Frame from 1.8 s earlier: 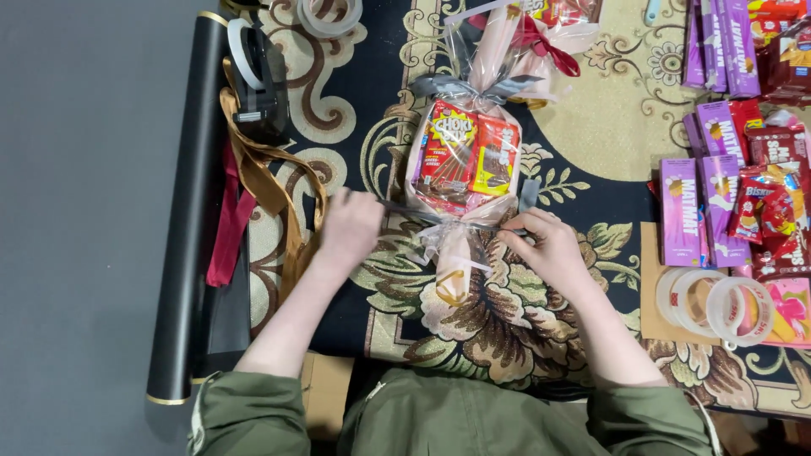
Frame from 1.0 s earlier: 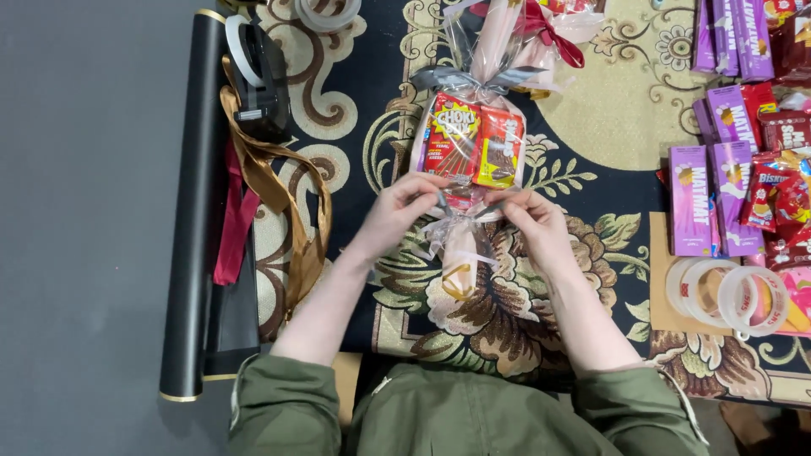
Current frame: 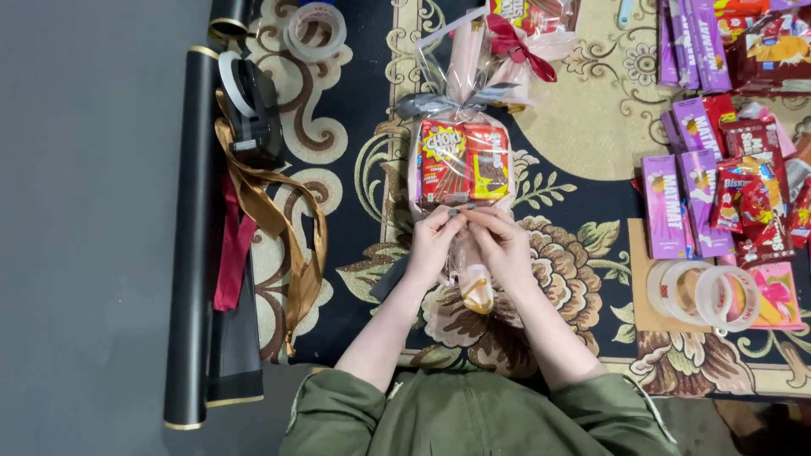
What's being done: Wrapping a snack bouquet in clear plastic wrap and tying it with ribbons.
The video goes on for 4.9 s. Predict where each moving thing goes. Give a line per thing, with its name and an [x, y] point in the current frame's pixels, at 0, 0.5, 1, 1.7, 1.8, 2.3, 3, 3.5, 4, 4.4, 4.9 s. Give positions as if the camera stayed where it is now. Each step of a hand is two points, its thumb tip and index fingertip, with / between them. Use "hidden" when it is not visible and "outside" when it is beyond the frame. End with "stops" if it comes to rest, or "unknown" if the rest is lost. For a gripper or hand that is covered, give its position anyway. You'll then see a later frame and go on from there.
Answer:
plastic-wrapped snack bouquet: [463, 165] [463, 165] [463, 165] [463, 165] [463, 165] [463, 165] [463, 165] [454, 171] [447, 209] [457, 215] [461, 220]
gray satin ribbon: [457, 214] [475, 218] [464, 223] [469, 219] [467, 220] [472, 223] [465, 232] [460, 235] [390, 222] [388, 221] [381, 233]
left hand: [467, 219]/[473, 214] [468, 215]/[474, 210] [466, 224]/[473, 219] [459, 220]/[465, 219] [458, 219]/[466, 220] [439, 230]/[432, 229] [406, 234]/[415, 235] [461, 269]/[438, 250] [350, 222]/[358, 206] [398, 239]/[376, 199] [418, 179]/[410, 160]
right hand: [467, 222]/[465, 215] [483, 213]/[481, 210] [470, 234]/[475, 232] [471, 219]/[468, 217] [469, 214]/[467, 216] [507, 225]/[510, 217] [517, 232]/[514, 232] [518, 205]/[502, 180] [512, 222]/[495, 201] [525, 215]/[536, 186] [509, 170]/[500, 152]

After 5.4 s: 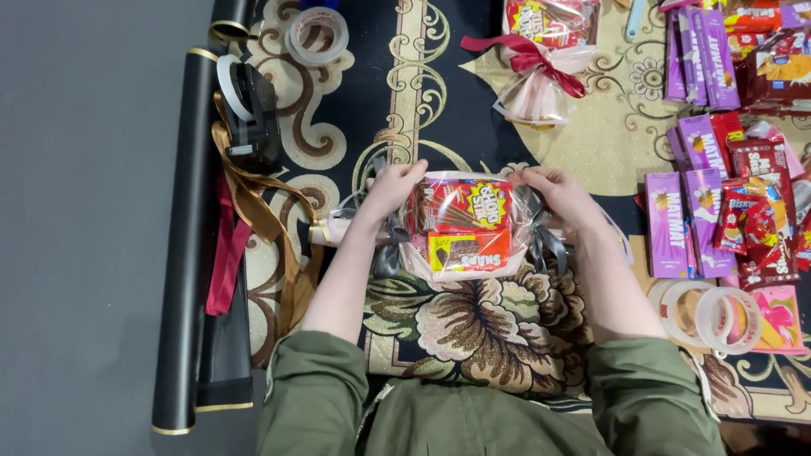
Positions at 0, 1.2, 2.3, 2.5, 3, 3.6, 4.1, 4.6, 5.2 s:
plastic-wrapped snack bouquet: [465, 225] [466, 250] [468, 226] [469, 226] [467, 232] [457, 231] [466, 234] [466, 235] [457, 206]
gray satin ribbon: [392, 233] [389, 257] [410, 199] [411, 199] [406, 228] [431, 170] [447, 170] [448, 169] [431, 144]
left hand: [426, 166]/[426, 180] [451, 184]/[449, 194] [424, 263]/[423, 240] [422, 258]/[414, 241] [432, 283]/[419, 270] [383, 203]/[402, 199] [412, 185]/[428, 186] [407, 173]/[431, 182] [403, 156]/[412, 168]
right hand: [524, 180]/[516, 182] [519, 198]/[516, 197] [438, 281]/[442, 252] [435, 276]/[441, 256] [496, 189]/[493, 175] [520, 191]/[499, 178] [525, 181]/[500, 191] [513, 189]/[505, 192] [515, 187]/[501, 202]

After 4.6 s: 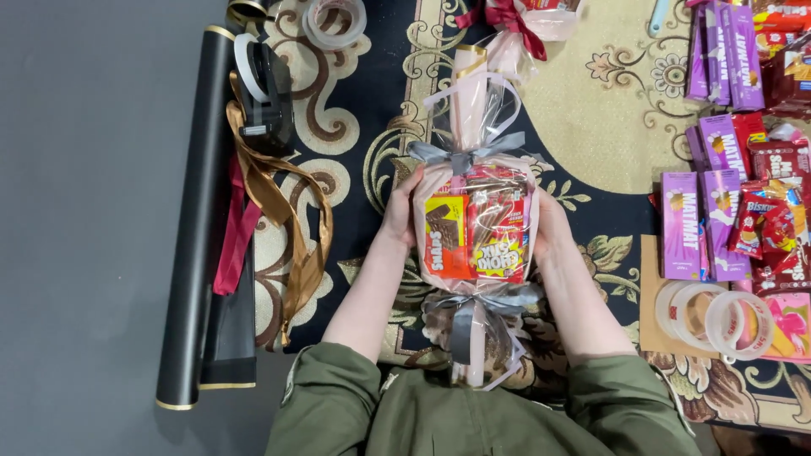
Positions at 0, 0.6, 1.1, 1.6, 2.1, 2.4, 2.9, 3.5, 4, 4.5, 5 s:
plastic-wrapped snack bouquet: [475, 228] [468, 198] [465, 202] [464, 200] [464, 200] [465, 201] [465, 204] [463, 204] [465, 212] [476, 230] [477, 235]
gray satin ribbon: [461, 158] [446, 132] [451, 138] [452, 134] [454, 135] [453, 137] [452, 140] [452, 142] [451, 144] [474, 156] [476, 164]
left hand: [419, 161]/[443, 172] [415, 143]/[424, 155] [410, 196]/[408, 176] [416, 202]/[403, 176] [424, 210]/[409, 180] [484, 314]/[467, 255] [484, 317]/[482, 259] [482, 321]/[495, 264] [417, 168]/[417, 155] [431, 162]/[434, 164] [432, 155]/[433, 166]
right hand: [526, 183]/[518, 186] [530, 181]/[513, 196] [532, 211]/[528, 192] [537, 222]/[538, 201] [523, 239]/[517, 227] [523, 262]/[519, 252] [524, 238]/[525, 221] [511, 248]/[518, 231] [516, 169]/[509, 156] [537, 166]/[523, 167] [537, 176]/[532, 161]

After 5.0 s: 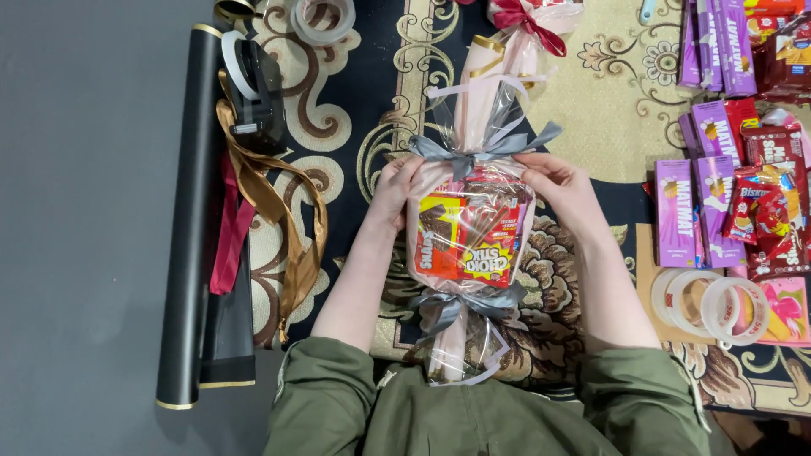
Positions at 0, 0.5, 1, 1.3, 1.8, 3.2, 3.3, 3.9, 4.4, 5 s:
plastic-wrapped snack bouquet: [469, 231] [470, 233] [478, 245] [470, 235] [463, 231] [435, 218] [436, 217] [437, 215] stops
gray satin ribbon: [465, 160] [465, 163] [482, 178] [461, 167] [448, 163] [368, 202] [367, 202] [366, 192] [367, 193] [368, 202]
left hand: [421, 152]/[423, 163] [427, 156]/[425, 165] [453, 164]/[457, 162] [437, 158]/[445, 155] [419, 153]/[430, 154] [356, 194]/[359, 185] [355, 202]/[355, 188] [350, 199]/[353, 189] [356, 203]/[358, 177] [383, 242]/[388, 239]
right hand: [526, 170]/[521, 155] [523, 194]/[519, 171] [515, 174]/[511, 174] [535, 168]/[522, 183] [534, 177]/[520, 189] [514, 259]/[523, 226] [518, 256]/[526, 219] [535, 273]/[546, 234] [588, 246]/[580, 222] [590, 258]/[597, 244]

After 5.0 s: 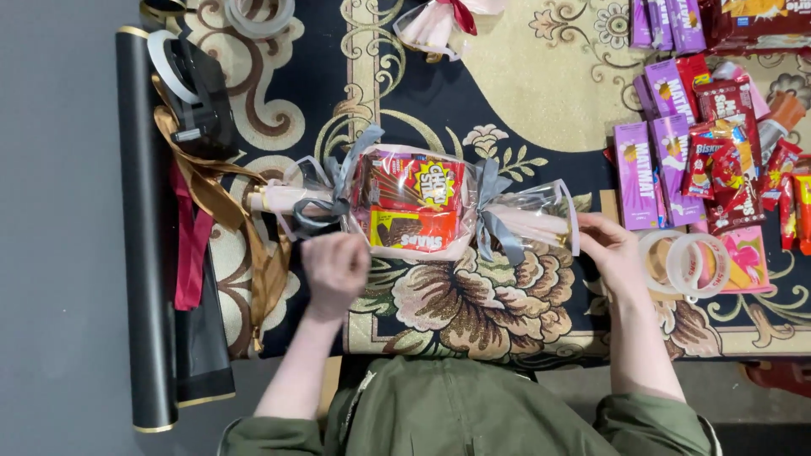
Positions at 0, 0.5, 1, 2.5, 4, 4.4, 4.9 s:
plastic-wrapped snack bouquet: [413, 203] [414, 200] [414, 206] [433, 202] [457, 198] stops
gray satin ribbon: [338, 203] [343, 202] [342, 205] [359, 203] [385, 203] [384, 199] [371, 200]
left hand: [358, 242]/[363, 239] [454, 255]/[443, 216] [280, 217]/[276, 212] [294, 191]/[292, 194] [321, 196]/[308, 204] [314, 195]/[309, 186] [325, 190]/[303, 168]
right hand: [569, 236]/[574, 221] [556, 208]/[557, 217] [602, 206]/[585, 214] [594, 207]/[596, 214] [318, 195]/[320, 175] [337, 181]/[339, 172] [325, 168]/[325, 157]

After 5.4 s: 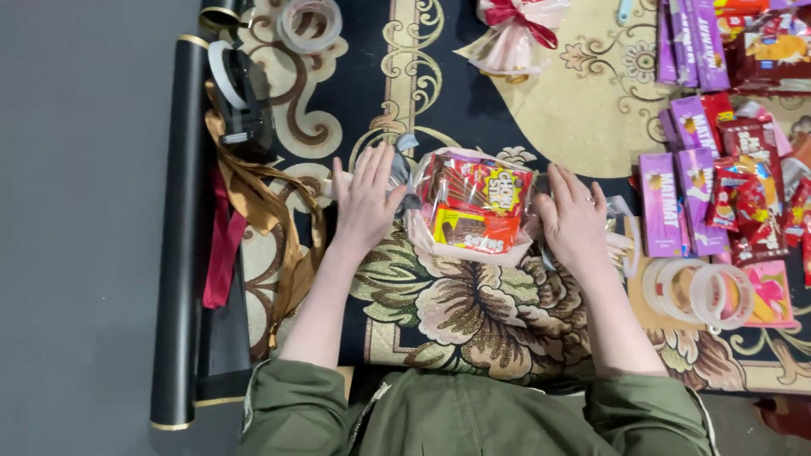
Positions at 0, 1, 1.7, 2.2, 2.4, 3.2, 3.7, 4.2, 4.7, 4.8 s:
plastic-wrapped snack bouquet: [473, 205] [476, 213] [471, 226] [486, 232] [490, 235] [486, 240] [465, 218] [431, 183] [440, 200] [457, 219]
gray satin ribbon: [405, 187] [412, 190] [438, 165] [460, 170] [462, 171] [453, 181] [424, 156] [359, 145] [375, 148] [415, 157]
left hand: [404, 184]/[390, 147] [419, 225]/[404, 220] [401, 180]/[413, 186] [420, 184]/[422, 190] [428, 188]/[432, 191] [425, 182]/[429, 187] [401, 175]/[408, 172] [368, 178]/[378, 176] [376, 182]/[396, 180] [388, 178]/[407, 177]
right hand: [537, 196]/[549, 165] [520, 206]/[534, 187] [538, 167]/[513, 173] [526, 160]/[522, 166] [524, 163]/[519, 168] [513, 159]/[512, 169] [518, 156]/[504, 180] [515, 202]/[511, 202] [528, 211]/[511, 207] [550, 201]/[506, 185]

